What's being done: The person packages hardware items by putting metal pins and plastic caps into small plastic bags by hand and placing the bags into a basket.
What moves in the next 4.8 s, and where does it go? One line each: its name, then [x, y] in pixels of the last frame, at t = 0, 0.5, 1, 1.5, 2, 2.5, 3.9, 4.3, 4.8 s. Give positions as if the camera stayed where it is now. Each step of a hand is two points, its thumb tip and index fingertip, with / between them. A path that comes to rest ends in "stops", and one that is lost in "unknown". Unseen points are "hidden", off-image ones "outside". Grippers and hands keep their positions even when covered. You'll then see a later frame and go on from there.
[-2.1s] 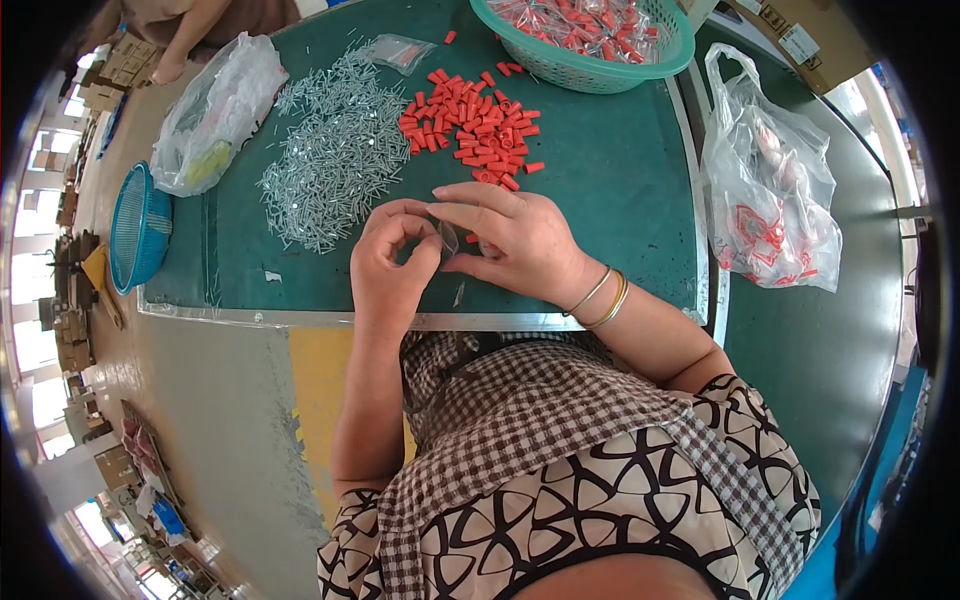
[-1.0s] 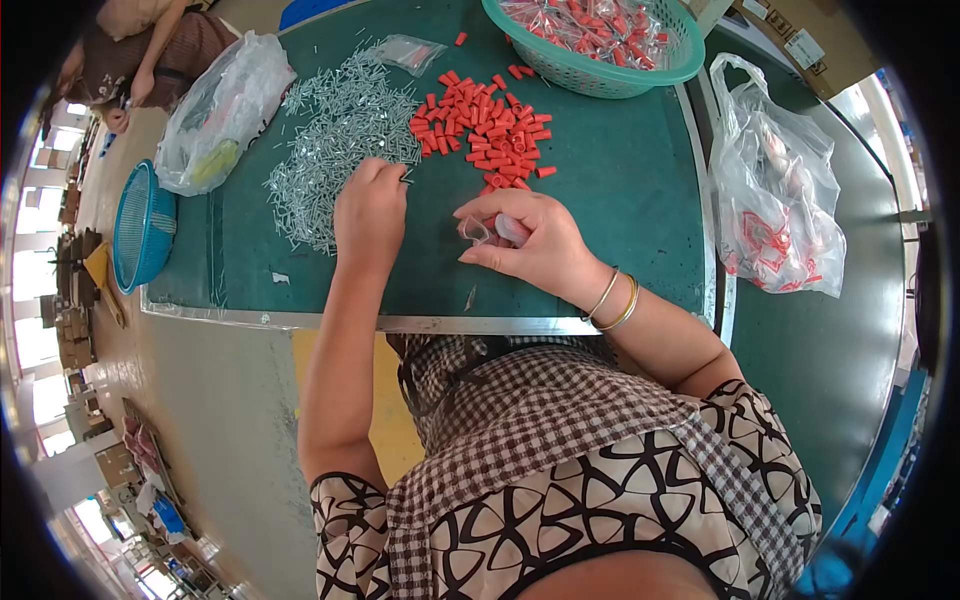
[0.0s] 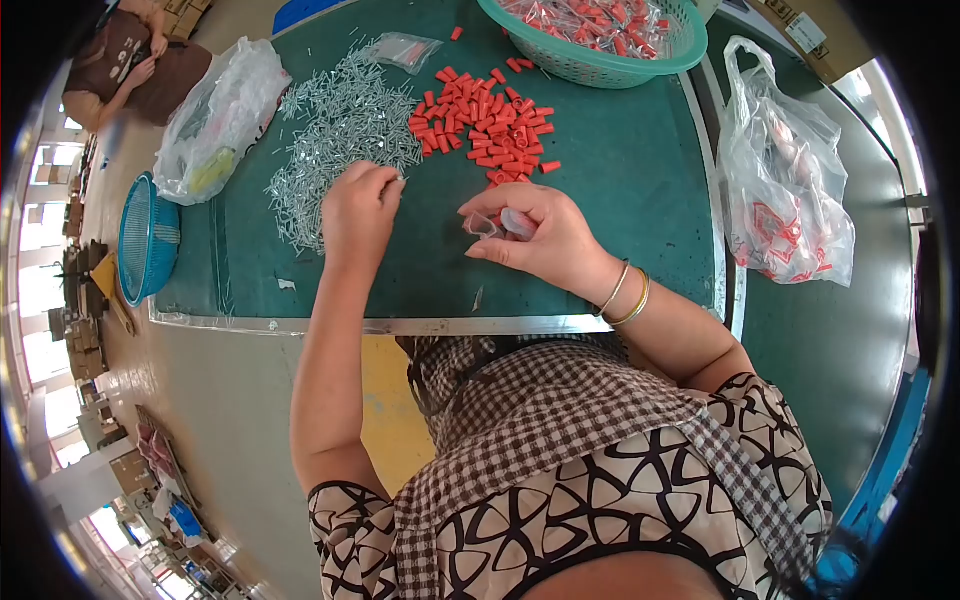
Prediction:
small clear zip bag: [482, 225] [487, 213] [492, 214] [524, 175] [531, 156] [513, 181] [507, 194] [501, 195] [467, 214]
folded bundle of empty clear bags: [518, 223] [523, 214] [523, 215] [564, 182] [572, 165] [542, 184] [536, 198] stops
pinch of silver metal pins: [399, 177] [403, 164] [470, 204] hidden hidden hidden hidden hidden hidden
pinch of red plastic caps: hidden hidden hidden hidden [469, 144] [506, 175] [508, 197] [504, 199] [467, 214]
left hand: [397, 184]/[392, 179] [404, 171]/[404, 170] [471, 213]/[471, 198] [431, 190]/[429, 175] [464, 156]/[462, 145] [479, 193]/[492, 174] [493, 203]/[498, 192] [473, 205]/[476, 196] [445, 213]/[443, 203]
right hand: [474, 256]/[469, 215] [479, 250]/[475, 204] [478, 245]/[475, 201] [508, 212]/[503, 162] [522, 177]/[520, 137] [494, 203]/[501, 160] [495, 216]/[489, 167] [495, 228]/[479, 164] [492, 225]/[484, 170]

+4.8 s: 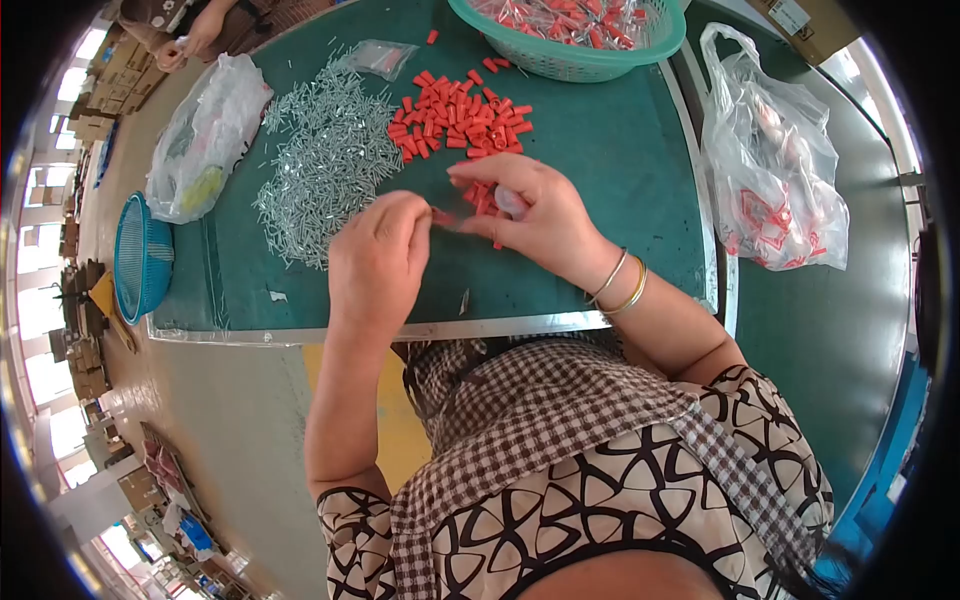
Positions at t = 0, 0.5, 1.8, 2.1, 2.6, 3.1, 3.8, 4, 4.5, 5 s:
folded bundle of empty clear bags: [510, 201] [508, 216] [542, 160] [489, 209] [496, 206] [497, 206] [493, 218] [492, 219] [498, 211] [499, 214]
small clear zip bag: hidden hidden hidden hidden [450, 210] [439, 215] [440, 243] [457, 240] [446, 223] [440, 223]
left hand: [423, 219]/[419, 209] [438, 229]/[435, 209] [422, 257]/[425, 249] [444, 237]/[440, 220] [434, 221]/[437, 217] [426, 226]/[429, 222] [432, 229]/[428, 204] [443, 228]/[441, 208] [424, 212]/[425, 199] [412, 208]/[406, 199]
right hand: [470, 228]/[459, 174] [467, 228]/[464, 217] [518, 124]/[489, 93] [472, 205]/[427, 167] [473, 187]/[446, 164] [455, 209]/[453, 215] [455, 230]/[459, 228] [453, 226]/[477, 232] [459, 213]/[452, 226] [461, 225]/[461, 219]

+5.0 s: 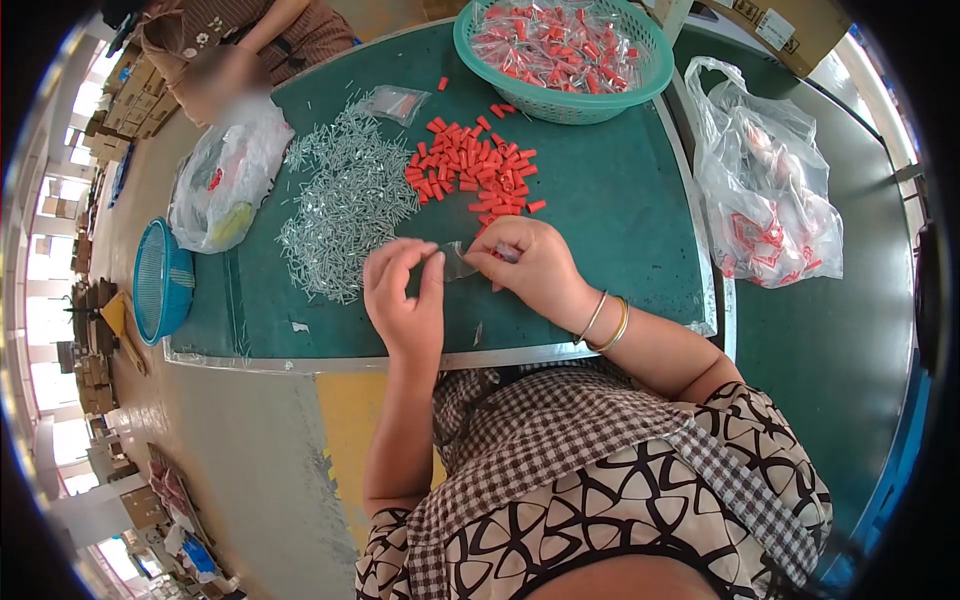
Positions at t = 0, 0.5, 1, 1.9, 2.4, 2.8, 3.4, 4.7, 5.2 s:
folded bundle of empty clear bags: [509, 252] [504, 262] [497, 269] [503, 253] [498, 262] [494, 267] [500, 260] [495, 273] [497, 271]
left hand: [430, 247]/[425, 239] [448, 265]/[444, 264] [451, 258]/[448, 260] [443, 259]/[440, 247] [446, 267]/[446, 262] [451, 264]/[454, 262] [448, 261]/[453, 257] [446, 268]/[445, 268] [460, 272]/[458, 264]
right hand: [474, 263]/[474, 257] [478, 268]/[483, 259] [476, 273]/[474, 264] [468, 264]/[462, 258] [470, 273]/[464, 271] [460, 274]/[482, 277] [468, 267]/[470, 274] [473, 275]/[479, 269] [469, 271]/[472, 266]

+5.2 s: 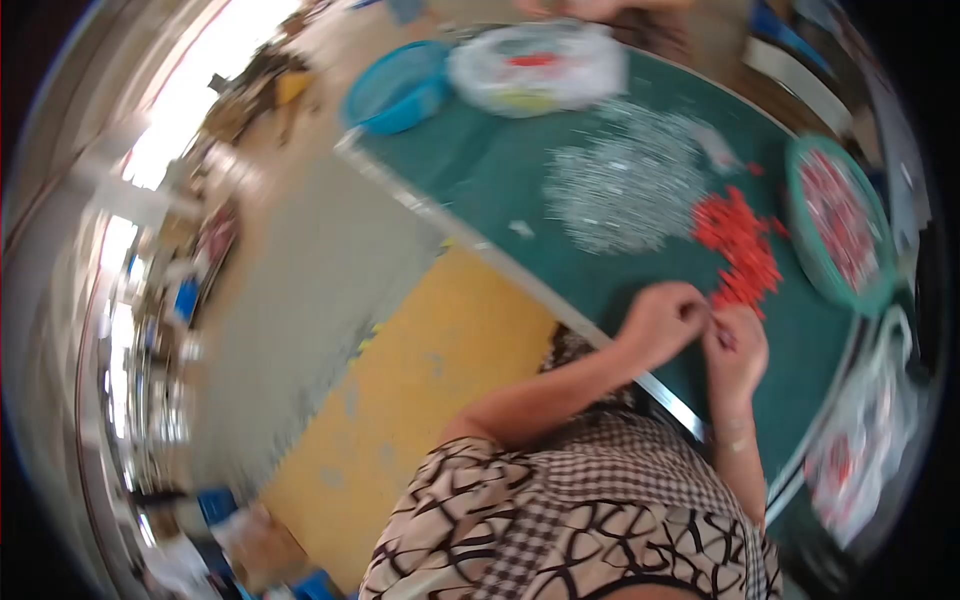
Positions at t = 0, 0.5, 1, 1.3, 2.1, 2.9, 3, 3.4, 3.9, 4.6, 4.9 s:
folded bundle of empty clear bags: [726, 337] [721, 341] [725, 338] [722, 340] [705, 348] [711, 341] [710, 342] [708, 344] [711, 348] stops
small clear zip bag: [708, 312] [703, 313] [709, 309] [706, 312] [688, 330] [695, 322] [696, 323] [693, 330] stops
left hand: [699, 314]/[699, 307] [695, 312]/[689, 312] [700, 310]/[699, 312] [696, 312]/[692, 310] [682, 316]/[682, 312] [689, 318]/[686, 316] [689, 322]/[686, 316] [684, 328]/[697, 282] [685, 332]/[702, 285] [624, 244]/[627, 227] [629, 238]/[628, 231]
right hand: [709, 320]/[716, 320] [705, 322]/[711, 325] [707, 322]/[715, 323] [706, 321]/[712, 324] [684, 343]/[693, 300] [680, 338]/[696, 306] [681, 341]/[696, 309] [679, 348]/[695, 313] [680, 346]/[698, 318] stops

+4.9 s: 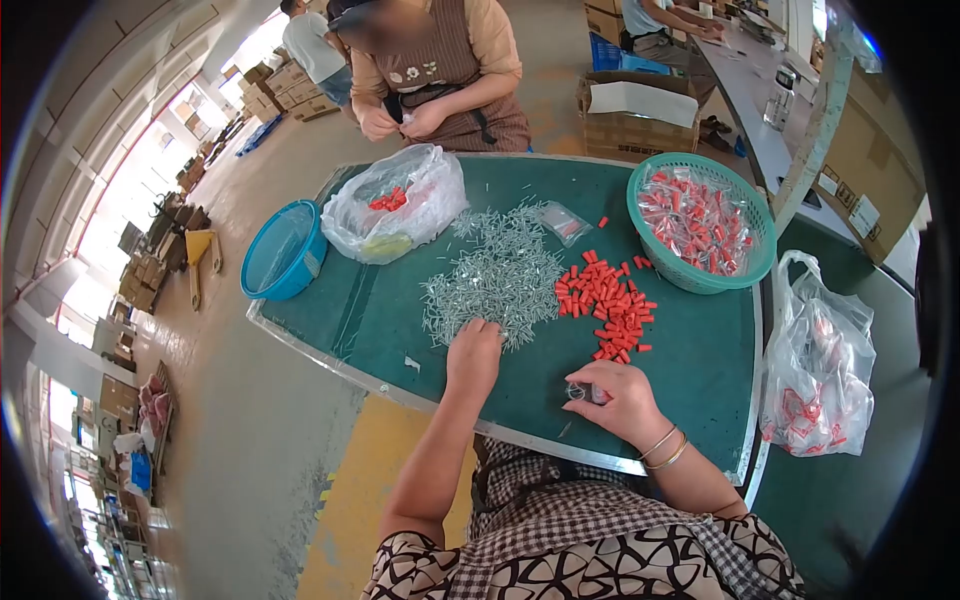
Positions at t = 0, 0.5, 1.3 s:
pinch of silver metal pins: hidden [497, 323] [520, 328]
left hand: [500, 338]/[497, 332] [501, 322]/[496, 319] [517, 327]/[515, 322]

